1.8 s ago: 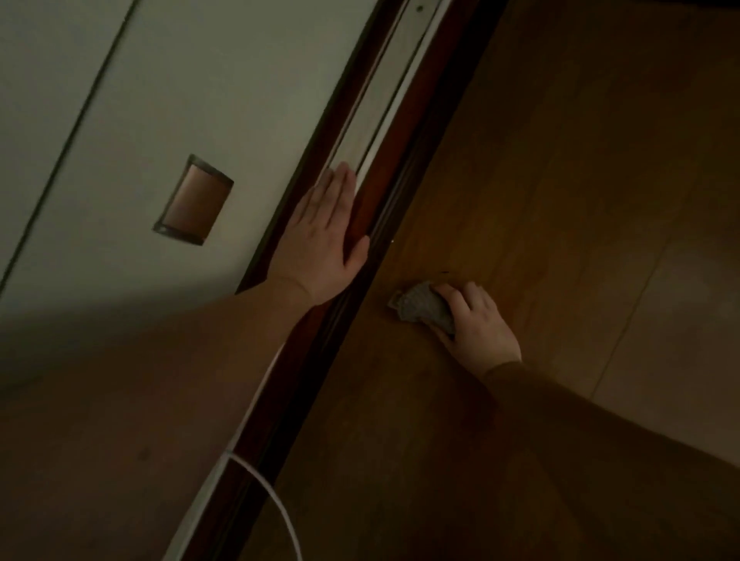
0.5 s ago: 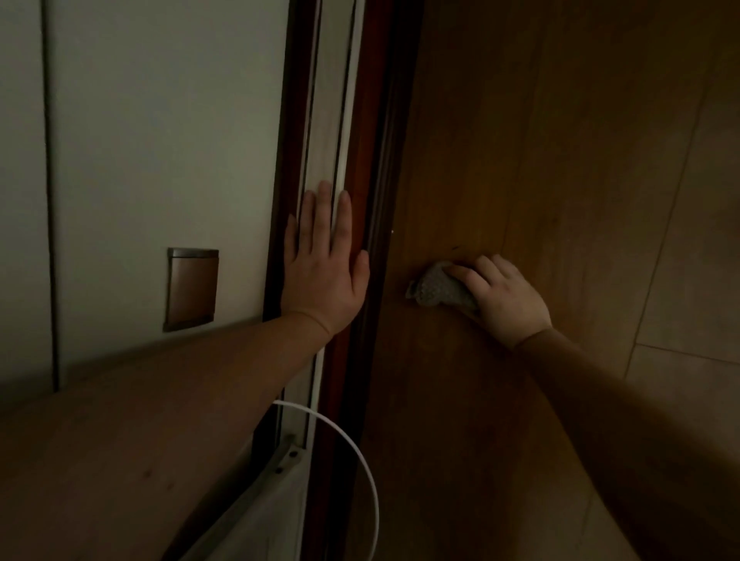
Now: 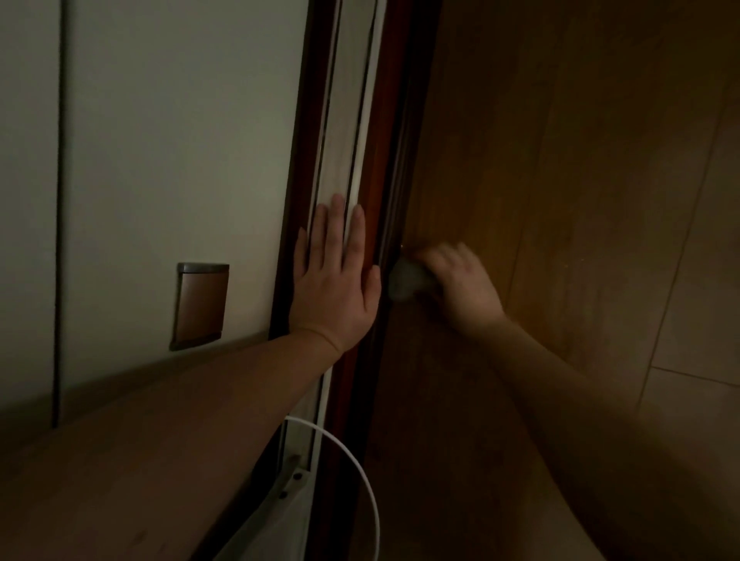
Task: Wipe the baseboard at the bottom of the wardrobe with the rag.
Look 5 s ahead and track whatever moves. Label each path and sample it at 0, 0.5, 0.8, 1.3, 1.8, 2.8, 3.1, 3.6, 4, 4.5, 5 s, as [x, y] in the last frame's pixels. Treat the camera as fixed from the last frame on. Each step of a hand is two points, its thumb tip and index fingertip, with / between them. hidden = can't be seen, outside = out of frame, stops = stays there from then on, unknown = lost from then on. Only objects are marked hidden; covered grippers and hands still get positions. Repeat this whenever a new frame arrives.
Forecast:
grey knitted rag: [409, 279] [447, 142] [423, 307] [412, 252] [454, 66] [414, 137] outside [514, 187] [520, 262] stops
left hand: [374, 264]/[353, 208] [374, 265]/[352, 209] [374, 265]/[354, 209] [373, 265]/[352, 207] [370, 262]/[351, 208] [365, 265]/[352, 208] [368, 266]/[352, 210] [365, 267]/[352, 211] [369, 266]/[352, 208] [378, 159]/[355, 90] [394, 72]/[371, 4]
right hand: [432, 283]/[417, 251] [454, 155]/[465, 117] [423, 324]/[431, 285] [415, 267]/[419, 230] [455, 80]/[472, 37] [410, 152]/[420, 113] [431, 11]/outside [506, 196]/[540, 147] [520, 283]/[546, 233] [517, 282]/[543, 235] [525, 284]/[546, 235]

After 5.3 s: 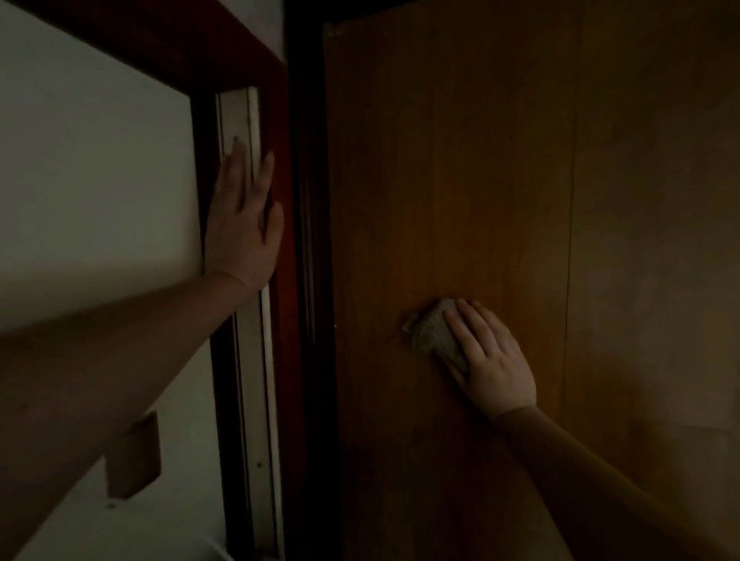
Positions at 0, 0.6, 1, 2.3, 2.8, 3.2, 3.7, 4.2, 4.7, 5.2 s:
grey knitted rag: [437, 331] [436, 329] [441, 304] [440, 59] [338, 36] [358, 142] [346, 220] [335, 113] [348, 18] [331, 199]
left hand: [276, 203]/[266, 155] [273, 203]/[265, 156] [276, 205]/[269, 157] [323, 142]/[323, 90] [318, 151]/[319, 142] [318, 148]/[317, 147] [288, 174]/[276, 122] [284, 174]/[265, 119] stops
right hand: [444, 353]/[455, 305] [442, 351]/[455, 305] [457, 321]/[458, 278] [425, 77]/[466, 50] [337, 58]/[361, 35] [370, 164]/[364, 123] [353, 240]/[352, 196] [342, 132]/[351, 95] [346, 34]/[377, 22] [326, 215]/[340, 177]

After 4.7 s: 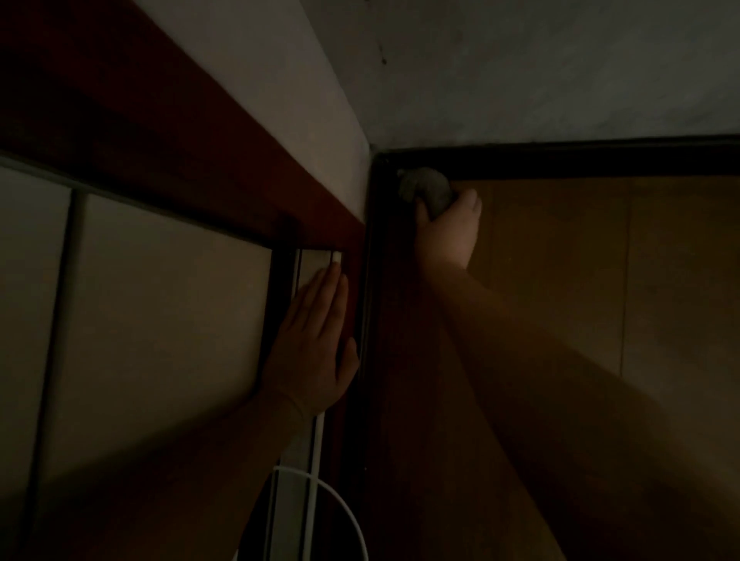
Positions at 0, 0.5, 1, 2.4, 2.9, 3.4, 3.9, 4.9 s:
grey knitted rag: [424, 189] [390, 352] [390, 220] [481, 208] [440, 191] [654, 187] outside outside
left hand: [352, 332]/[342, 277] [349, 333]/[340, 276] [350, 334]/[343, 277] [349, 335]/[341, 279] [352, 335]/[345, 278] [349, 335]/[341, 278] [376, 332]/[372, 281] [591, 410]/[564, 289]
right hand: [421, 203]/[448, 195] [384, 368]/[401, 330] [381, 231]/[407, 209] [479, 225]/[503, 207] [437, 204]/[462, 190] [649, 201]/[685, 184] outside [739, 204]/outside

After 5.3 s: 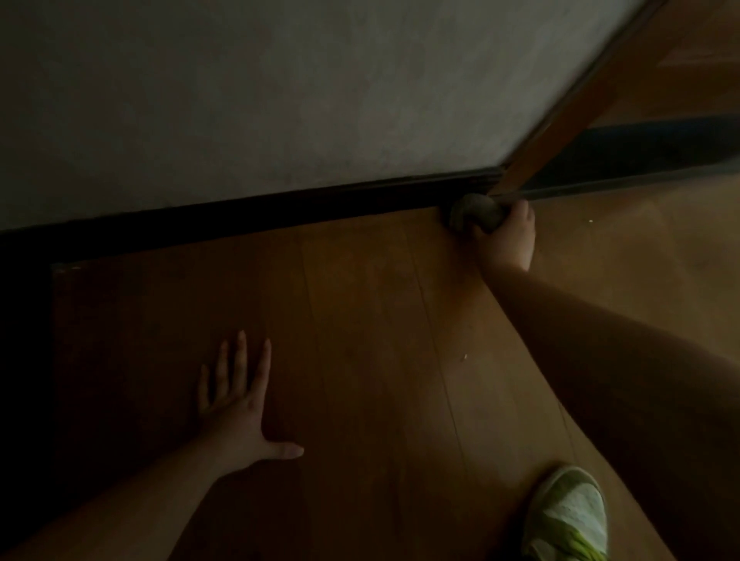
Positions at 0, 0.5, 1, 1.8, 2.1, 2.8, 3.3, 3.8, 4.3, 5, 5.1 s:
grey knitted rag: [476, 213] [245, 246] [436, 202] [282, 216] [448, 185] [400, 294] [350, 407] [352, 409] [350, 411] [347, 449] [335, 543]
left hand: [310, 451]/[260, 338] [307, 448]/[258, 338] [307, 452]/[259, 339] [313, 450]/[261, 336] [309, 452]/[261, 338] [308, 450]/[263, 337] [259, 427]/[241, 379] [236, 444]/[216, 398] [244, 443]/[217, 394] outside/[189, 479] outside
right hand: [473, 225]/[497, 208] [245, 262]/[269, 234] [431, 217]/[455, 198] [283, 236]/[302, 204] [440, 200]/[466, 181] [392, 308]/[419, 289] [346, 430]/[377, 384] [347, 429]/[379, 388] [345, 431]/[376, 386] [341, 474]/[370, 420] outside/[367, 499]

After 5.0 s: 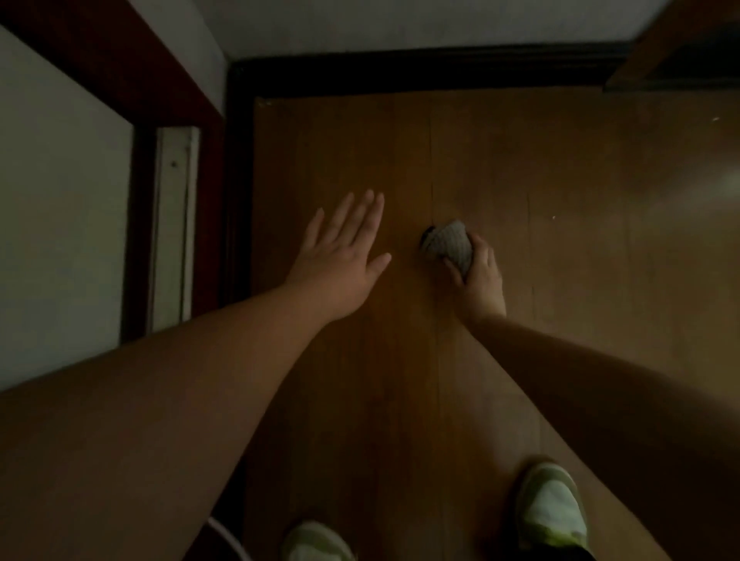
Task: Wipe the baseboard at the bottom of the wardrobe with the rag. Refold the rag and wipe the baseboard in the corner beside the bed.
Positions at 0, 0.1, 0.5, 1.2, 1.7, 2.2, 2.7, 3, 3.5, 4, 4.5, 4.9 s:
grey knitted rag: [449, 245] [446, 267] hidden hidden hidden hidden hidden hidden hidden hidden hidden hidden
left hand: [388, 247]/[374, 189] [384, 273]/[367, 211] unknown
right hand: [444, 255]/[468, 232] [446, 284]/[470, 251] unknown

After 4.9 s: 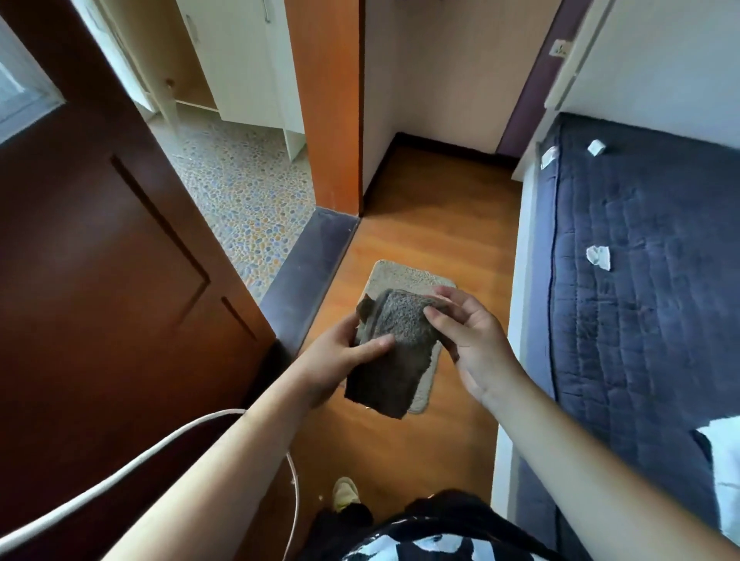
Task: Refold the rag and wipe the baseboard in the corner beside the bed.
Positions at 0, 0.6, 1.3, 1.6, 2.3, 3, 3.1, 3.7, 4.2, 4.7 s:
grey knitted rag: [393, 350] [482, 272] [491, 204] [467, 155] [519, 130] [550, 101] [546, 94] [511, 61] [511, 45] [522, 47]
left hand: [392, 337]/[389, 317] [473, 257]/[465, 226] [468, 203]/[482, 181] [446, 163]/[453, 145] [518, 112]/[504, 115] [544, 95]/[542, 86] [537, 91]/[539, 81] [509, 44]/[501, 54] [514, 46]/[506, 45] [525, 53]/[514, 48]
right hand: [428, 312]/[434, 289] [501, 257]/[495, 257] [501, 202]/[510, 186] [485, 154]/[478, 134] [519, 124]/[529, 118] [556, 101]/[555, 89] [553, 89]/[550, 83] [512, 59]/[512, 59] [522, 37]/[517, 43] [528, 40]/[526, 44]

